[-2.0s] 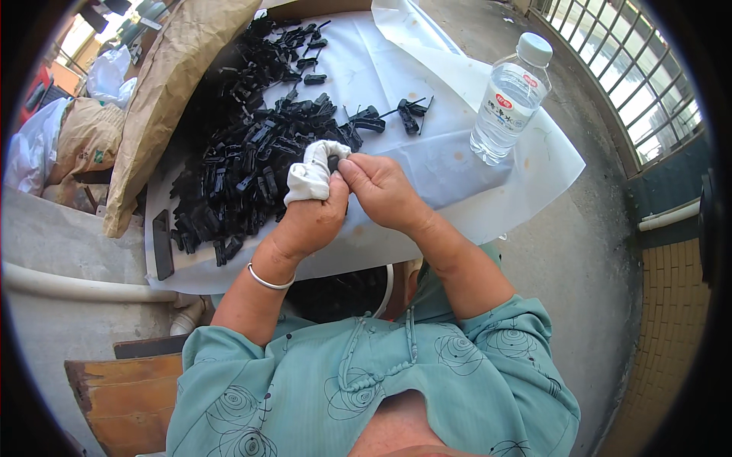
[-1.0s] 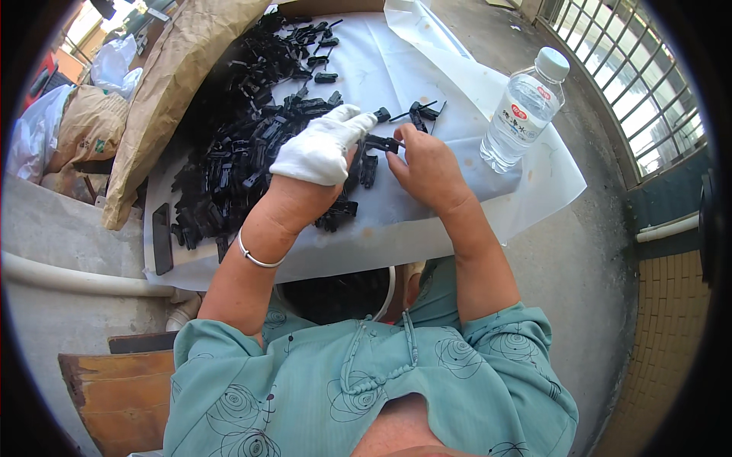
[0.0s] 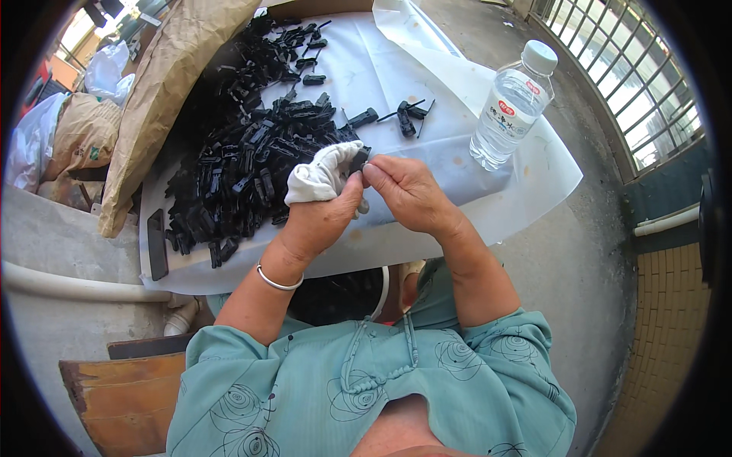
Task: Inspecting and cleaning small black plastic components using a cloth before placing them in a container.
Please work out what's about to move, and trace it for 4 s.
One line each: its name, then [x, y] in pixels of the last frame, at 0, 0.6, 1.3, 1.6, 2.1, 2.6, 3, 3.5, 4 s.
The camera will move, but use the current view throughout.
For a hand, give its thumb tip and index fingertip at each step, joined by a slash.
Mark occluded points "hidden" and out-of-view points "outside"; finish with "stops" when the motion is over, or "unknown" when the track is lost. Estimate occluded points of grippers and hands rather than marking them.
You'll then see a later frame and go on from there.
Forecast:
small black plastic component: [358, 161] [345, 164] [340, 171] [350, 167] hidden hidden hidden hidden hidden
small black plastic component: [405, 121] [405, 121] [405, 121] [405, 121] [397, 128] [366, 156] [359, 161] [338, 160] [354, 170]
left hand: [363, 177]/[361, 151] [358, 174]/[354, 146] [347, 178]/[355, 159] [353, 179]/[358, 159] [325, 147]/[336, 118] [364, 164]/[368, 148] [364, 176]/[366, 154] [352, 168]/[347, 145] [360, 182]/[371, 164]
right hand: [367, 170]/[371, 182] [366, 164]/[364, 172] [359, 180]/[364, 185] [355, 173]/[365, 182] [398, 140]/[408, 125] [361, 192]/[368, 176] [371, 168]/[377, 178] [368, 173]/[370, 174] [369, 170]/[375, 175]

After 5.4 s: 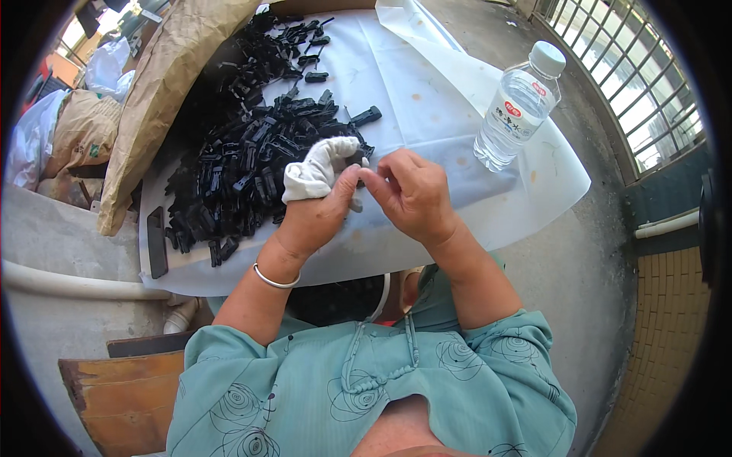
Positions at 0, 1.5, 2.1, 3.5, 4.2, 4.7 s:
small black plastic component: [365, 118] [365, 118] [365, 118] [355, 165] [343, 175] [352, 170]
left hand: [349, 163]/[348, 144] [353, 182]/[361, 165] [300, 138]/[301, 104] [355, 172]/[358, 149] [344, 181]/[352, 153] [356, 182]/[360, 163]
right hand: [361, 173]/[386, 175] [363, 177]/[372, 183] [379, 122]/[378, 107] [360, 168]/[372, 182] [359, 187]/[362, 182] [358, 173]/[368, 184]

